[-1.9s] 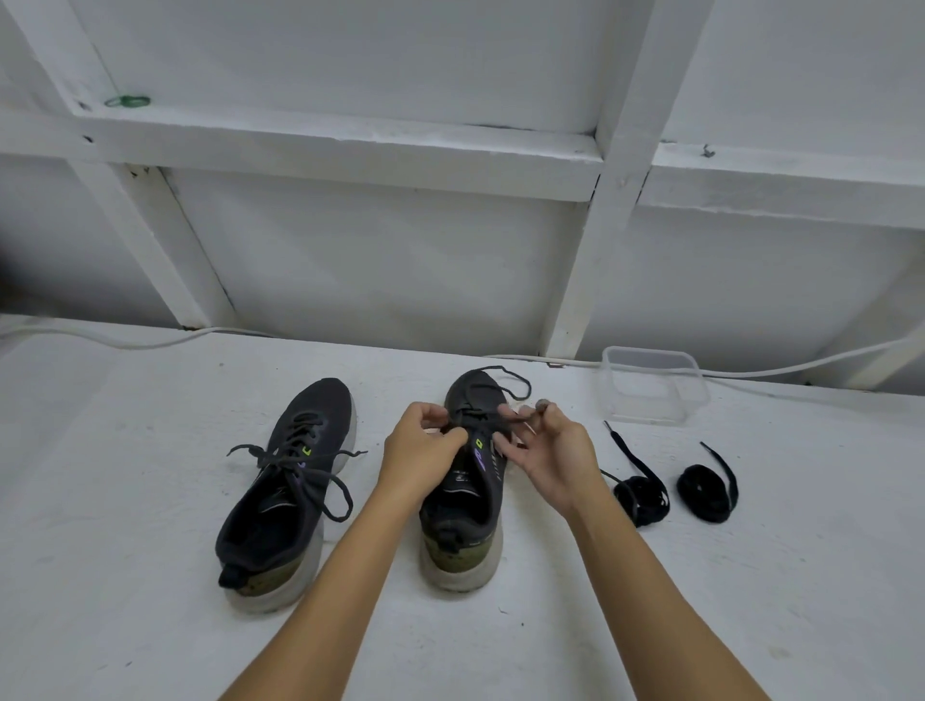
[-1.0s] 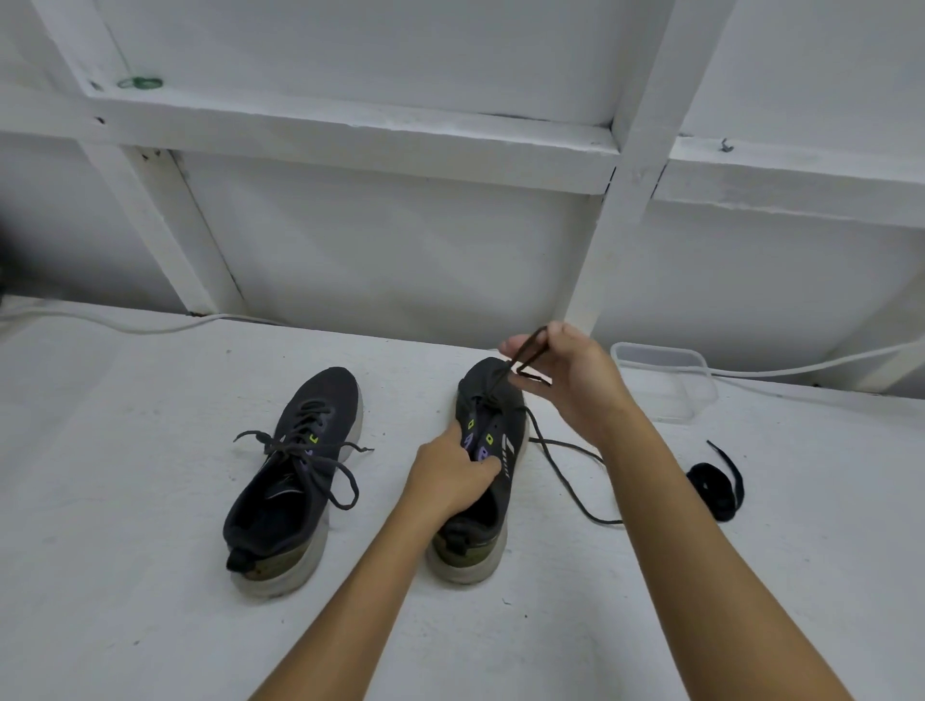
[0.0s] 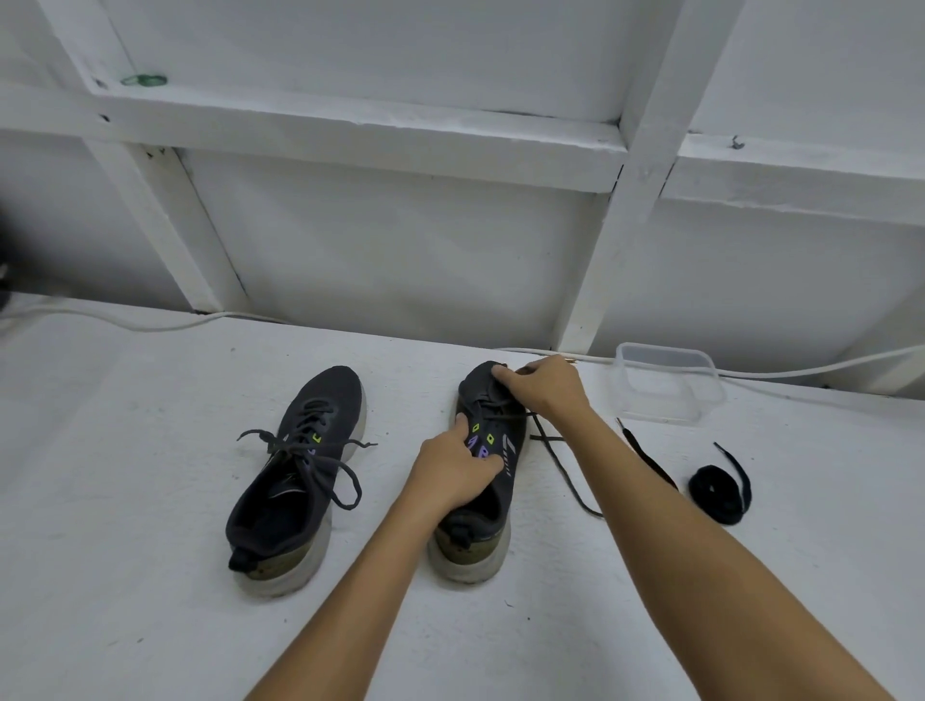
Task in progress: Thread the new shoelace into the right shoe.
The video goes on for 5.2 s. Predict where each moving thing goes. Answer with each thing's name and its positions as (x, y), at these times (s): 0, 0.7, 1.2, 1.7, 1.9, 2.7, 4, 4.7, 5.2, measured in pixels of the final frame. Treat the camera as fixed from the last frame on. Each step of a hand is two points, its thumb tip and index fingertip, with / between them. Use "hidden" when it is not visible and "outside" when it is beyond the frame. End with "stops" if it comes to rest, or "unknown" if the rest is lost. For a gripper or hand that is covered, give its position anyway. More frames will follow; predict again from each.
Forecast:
dark grey shoelace: (529, 412) (527, 406) (515, 359) (498, 409) (495, 407) (474, 308) (528, 414) (521, 374) (524, 364)
left hand: (497, 453)/(466, 409) (496, 454)/(480, 423) (495, 454)/(484, 440) (495, 453)/(481, 440) (496, 454)/(480, 439) (438, 351)/(442, 366) (496, 409)/(492, 384) (457, 371)/(457, 379) (482, 358)/(497, 371)
right hand: (496, 362)/(515, 394) (499, 361)/(509, 368) (544, 327)/(548, 335) (492, 418)/(484, 405) (493, 412)/(497, 420) (477, 341)/(478, 310) (521, 395)/(518, 398) (559, 392)/(552, 404) (562, 358)/(553, 389)

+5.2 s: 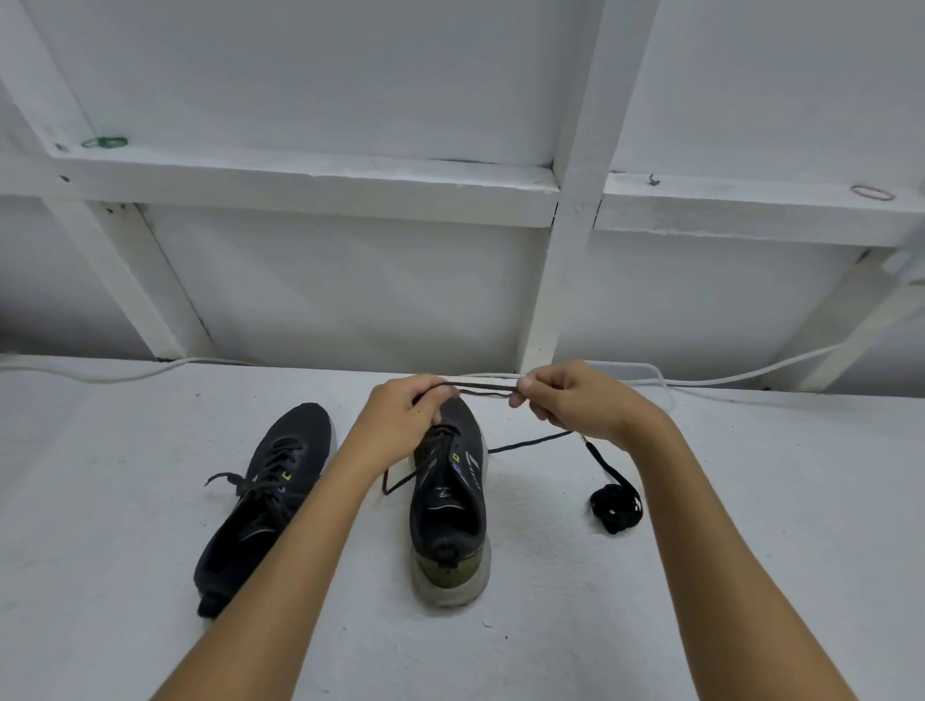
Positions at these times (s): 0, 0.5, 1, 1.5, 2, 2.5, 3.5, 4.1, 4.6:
dark grey shoelace: (483, 387) (456, 367) (458, 372) (470, 391) (477, 408) (464, 392) stops
left hand: (444, 384)/(459, 395) (401, 365)/(426, 370) (418, 408)/(417, 386) (422, 383)/(431, 390) (404, 405)/(406, 429) (442, 430)/(446, 431) (446, 439)/(447, 433) stops
right hand: (517, 378)/(511, 408) (491, 354)/(499, 383) (511, 383)/(514, 405) (510, 397)/(507, 420) (534, 407)/(535, 417) (490, 435)/(494, 429) (465, 434)/(466, 431) (461, 434)/(461, 432) (465, 441)/(472, 435)

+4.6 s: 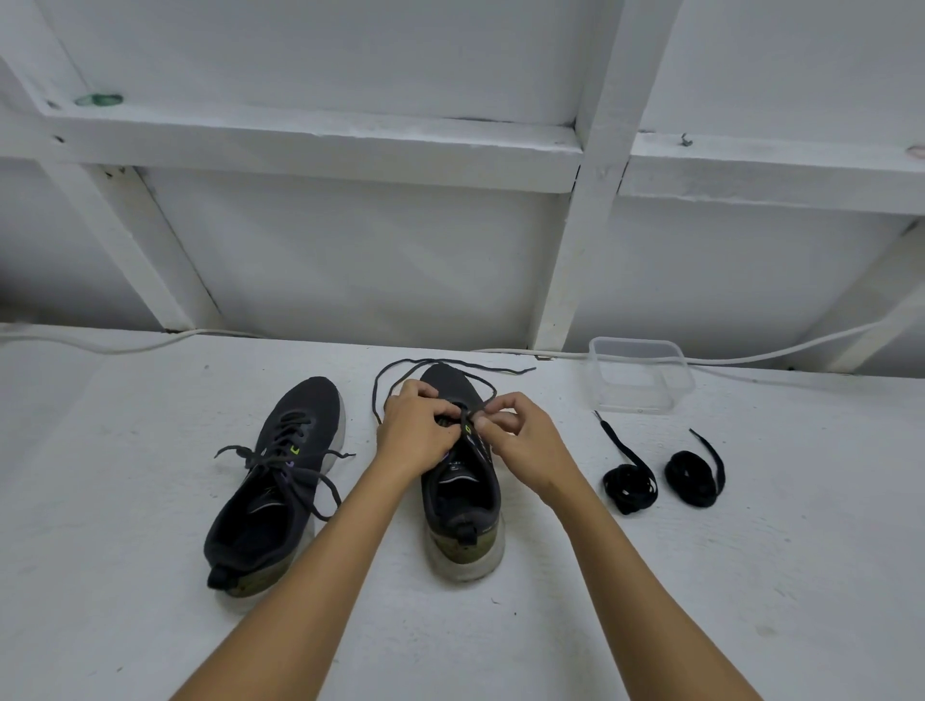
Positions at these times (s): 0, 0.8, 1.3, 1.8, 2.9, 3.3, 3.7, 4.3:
dark grey sneaker: (460, 470) (460, 472) (459, 472) (463, 486) (465, 487) (463, 498) (456, 496) (472, 497)
dark grey shoelace: (470, 373) (505, 424) (507, 354) (466, 336) (482, 396) (427, 401) (415, 410) (446, 392)
left hand: (456, 419)/(458, 412) (451, 416)/(452, 426) (448, 413)/(454, 416) (460, 431)/(468, 435) (445, 427)/(453, 436) (397, 373)/(403, 386) (379, 340)/(375, 363) (443, 410)/(446, 420)
right hand: (476, 418)/(483, 412) (543, 436)/(534, 442) (539, 333)/(518, 334) (482, 351)/(465, 339) (482, 440)/(490, 469) (468, 435)/(479, 452) (445, 465)/(476, 468) (463, 462)/(500, 475)

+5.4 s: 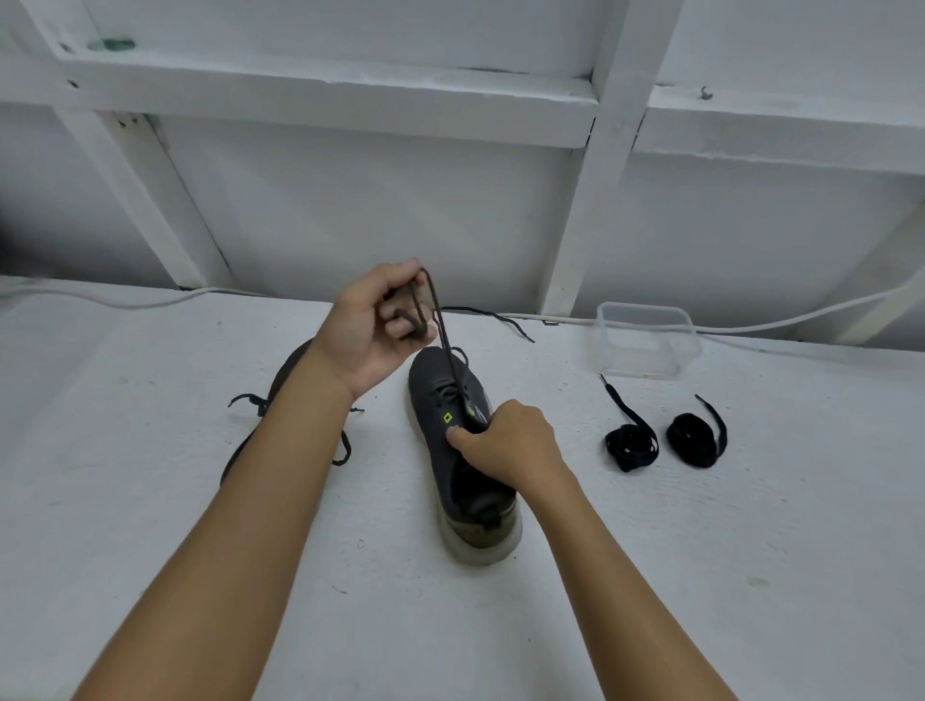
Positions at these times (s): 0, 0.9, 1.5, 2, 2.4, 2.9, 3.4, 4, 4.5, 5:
dark grey shoelace: (439, 321) (517, 356) (468, 275) (464, 287) (416, 318) (425, 345) (454, 365) (448, 335) (457, 319) (450, 327)
left hand: (416, 264)/(417, 283) (478, 371)/(468, 377) (467, 267)/(488, 274) (415, 287)/(425, 310) (351, 213)/(373, 244) (419, 292)/(419, 327) (435, 315)/(428, 354) (439, 317)/(431, 357) (430, 315)/(426, 357) (434, 323)/(440, 356)
right hand: (451, 427)/(493, 442) (572, 293)/(551, 288) (434, 330)/(441, 355) (489, 289)/(472, 283) (562, 248)/(535, 260) (485, 353)/(497, 327) (441, 334)/(421, 315) (470, 324)/(465, 333) (478, 320)/(479, 337) (470, 325)/(456, 329)

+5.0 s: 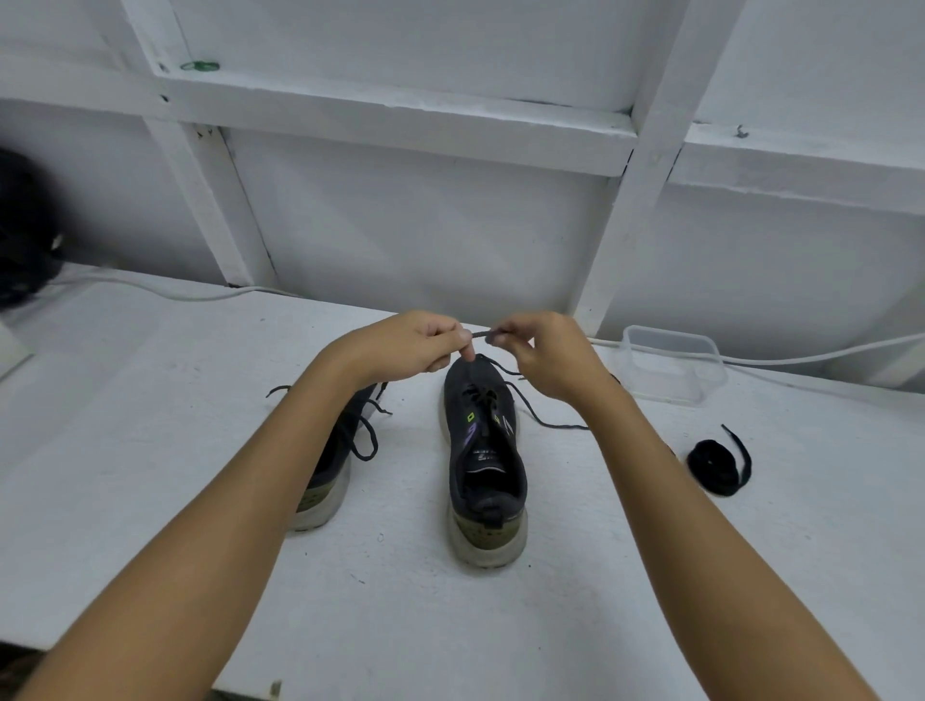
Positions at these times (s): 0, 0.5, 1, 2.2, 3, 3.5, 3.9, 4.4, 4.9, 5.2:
dark grey sneaker: (484, 460) (484, 460) (483, 459) (464, 453) stops
dark grey shoelace: (483, 335) (498, 343) (530, 362) (527, 378) (519, 354) (511, 332) (505, 391) (498, 323) (503, 311) (510, 364)
left hand: (469, 330)/(472, 362) (434, 389)/(448, 391) (458, 416)/(458, 400) (466, 401)/(465, 390) (483, 434)/(467, 435) (480, 432)/(461, 409) (481, 432)/(466, 438) (492, 423)/(468, 405) (469, 371)/(459, 368) (503, 420)/(476, 434)
right hand: (501, 335)/(488, 338) (530, 341)/(550, 303) (494, 411)/(475, 412) (469, 405)/(467, 417) (557, 298)/(551, 306) (527, 313)/(526, 325) (494, 424)/(500, 427) (529, 313)/(517, 318) (520, 322)/(519, 323) (483, 390)/(492, 404)

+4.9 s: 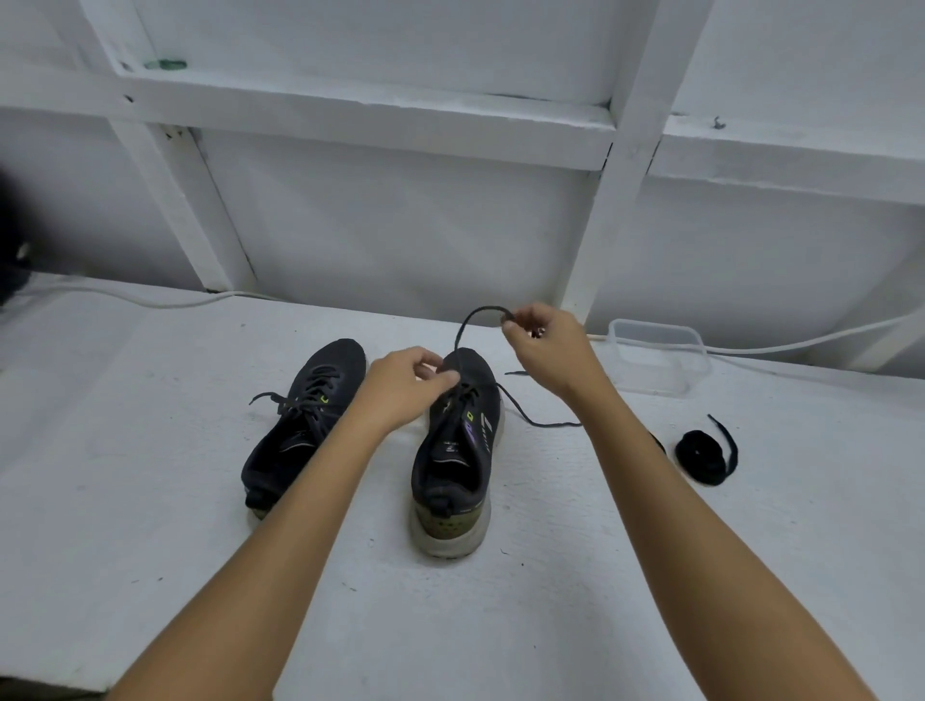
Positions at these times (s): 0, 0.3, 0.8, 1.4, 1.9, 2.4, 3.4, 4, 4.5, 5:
dark grey shoelace: (487, 309) (497, 362) (490, 344) (497, 362) (511, 383) (483, 358) (474, 330) (471, 344) (475, 342) (505, 374)
left hand: (455, 371)/(445, 368) (491, 419)/(464, 434) (470, 434)/(452, 443) (443, 371)/(442, 378) (454, 379)/(471, 378) (438, 379)/(424, 412) (440, 322)/(442, 333) (453, 339)/(454, 350) (414, 340)/(409, 332) (456, 406)/(452, 411)
right hand: (505, 319)/(504, 321) (470, 390)/(479, 403) (463, 375)/(464, 386) (487, 340)/(483, 341) (498, 392)/(486, 378) (493, 362)/(497, 366) (493, 328)/(500, 350) (477, 336)/(482, 361) (501, 365)/(488, 369) (475, 397)/(470, 390)

